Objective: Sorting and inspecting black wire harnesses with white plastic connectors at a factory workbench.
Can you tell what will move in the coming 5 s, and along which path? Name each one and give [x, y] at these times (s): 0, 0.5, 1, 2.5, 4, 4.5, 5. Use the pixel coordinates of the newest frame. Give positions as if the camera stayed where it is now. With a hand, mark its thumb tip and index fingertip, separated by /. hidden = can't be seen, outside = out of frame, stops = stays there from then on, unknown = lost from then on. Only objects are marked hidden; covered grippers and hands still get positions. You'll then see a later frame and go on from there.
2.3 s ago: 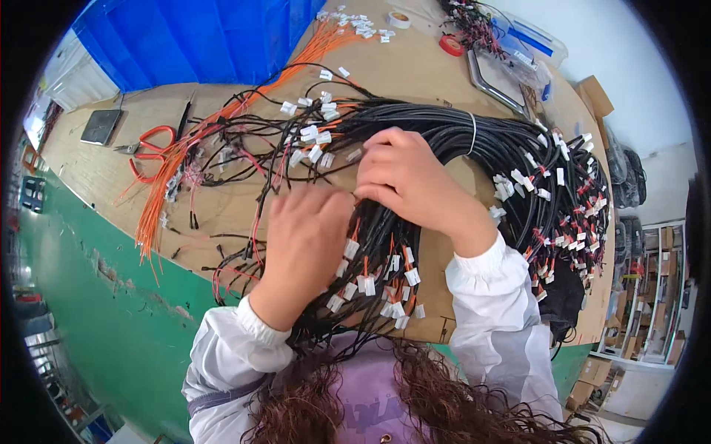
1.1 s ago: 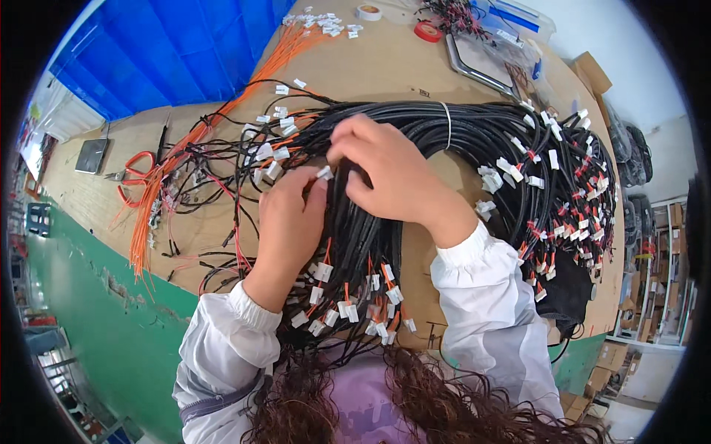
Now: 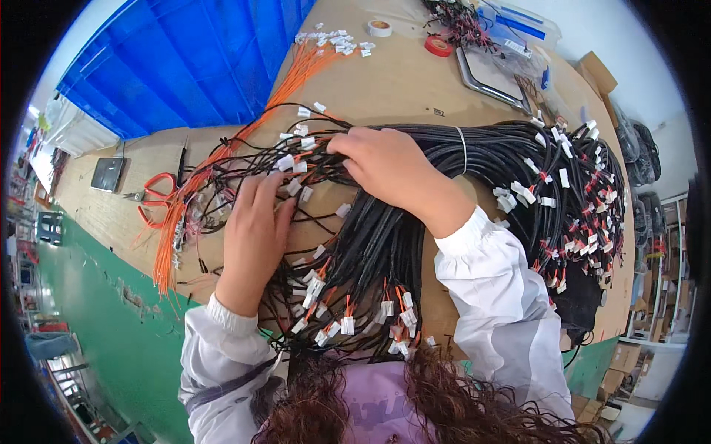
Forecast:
bundle of black wire harnesses with white connectors: [444, 150] [438, 151] [432, 151] [430, 149] [429, 151] [423, 151] [422, 149]
left hand: [288, 204]/[281, 181] [285, 182]/[283, 172] [288, 185]/[293, 179] [278, 185]/[272, 166] [309, 259]/[308, 241] [292, 219]/[284, 198] [299, 241]/[292, 232]
right hand: [346, 165]/[339, 155] [338, 177]/[338, 164] [328, 182]/[332, 176] [325, 219]/[341, 209] [363, 205]/[338, 214] [355, 217]/[343, 217] [369, 221]/[358, 223]

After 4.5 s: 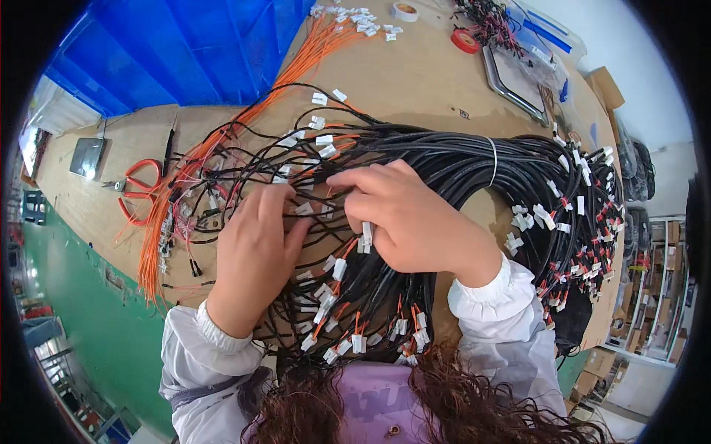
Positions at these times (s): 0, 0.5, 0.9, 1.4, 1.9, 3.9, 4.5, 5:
left hand: [300, 222]/[291, 199] [309, 251]/[302, 241] [322, 252]/[315, 232] [330, 289]/[334, 268] [333, 228]/[311, 214] [281, 194]/[281, 175] [286, 204]/[284, 197] [302, 215]/[296, 207]
right hand: [373, 226]/[361, 227] [390, 234]/[379, 237] [392, 242]/[379, 243] [395, 246]/[384, 250] [390, 245]/[380, 248] [351, 214]/[351, 212] stops

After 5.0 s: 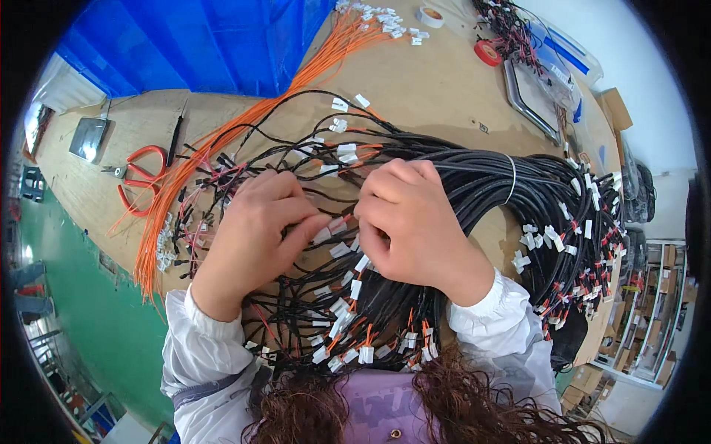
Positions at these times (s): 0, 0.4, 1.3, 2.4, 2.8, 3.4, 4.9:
bundle of black wire harnesses with white connectors: [472, 180] [483, 179] [480, 178] [487, 178] [488, 178] [487, 176] [482, 174]
left hand: [315, 220]/[310, 211] [327, 212]/[323, 193] [320, 198]/[323, 197] [346, 183]/[335, 181] [346, 188]/[343, 183] [332, 163]/[330, 153] [338, 176]/[343, 163]
right hand: [370, 223]/[368, 220] [374, 183]/[381, 169] [376, 196]/[375, 189] [375, 171]/[379, 169] [387, 170]/[379, 165] [380, 164]/[378, 153] [376, 189]/[394, 191]

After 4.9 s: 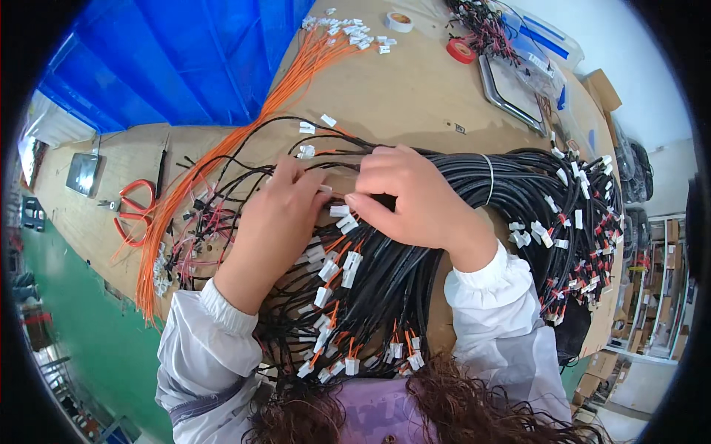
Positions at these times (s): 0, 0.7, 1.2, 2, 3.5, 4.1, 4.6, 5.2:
left hand: [319, 193]/[323, 179] [322, 206]/[322, 189] [275, 206]/[274, 191] [292, 172]/[285, 155] [296, 151]/[309, 162] [305, 155]/[319, 165] [284, 152]/[290, 124] [300, 140]/[307, 133]
right hand: [354, 203]/[372, 203] [362, 200]/[361, 198] [341, 233]/[346, 205] [343, 199]/[363, 201] [351, 199]/[364, 200] [359, 196]/[365, 192] [353, 196]/[372, 198] [353, 179]/[366, 172]

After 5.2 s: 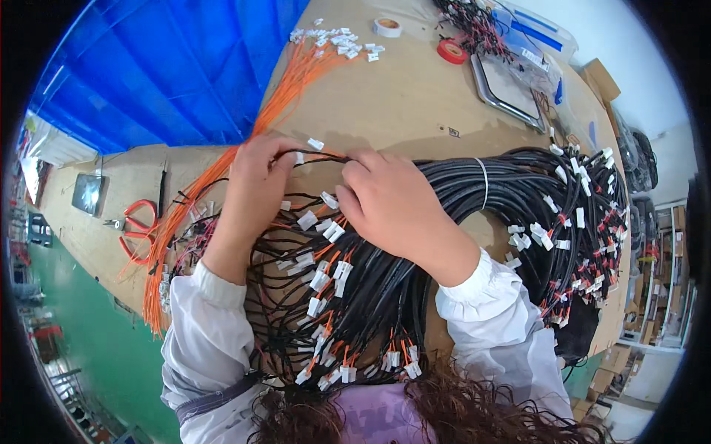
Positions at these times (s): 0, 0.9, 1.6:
left hand: [291, 157]/[297, 149] [314, 159]/[307, 162] [301, 153]/[301, 152]
right hand: [343, 192]/[356, 184] [344, 195]/[355, 192] [341, 200]/[353, 201]

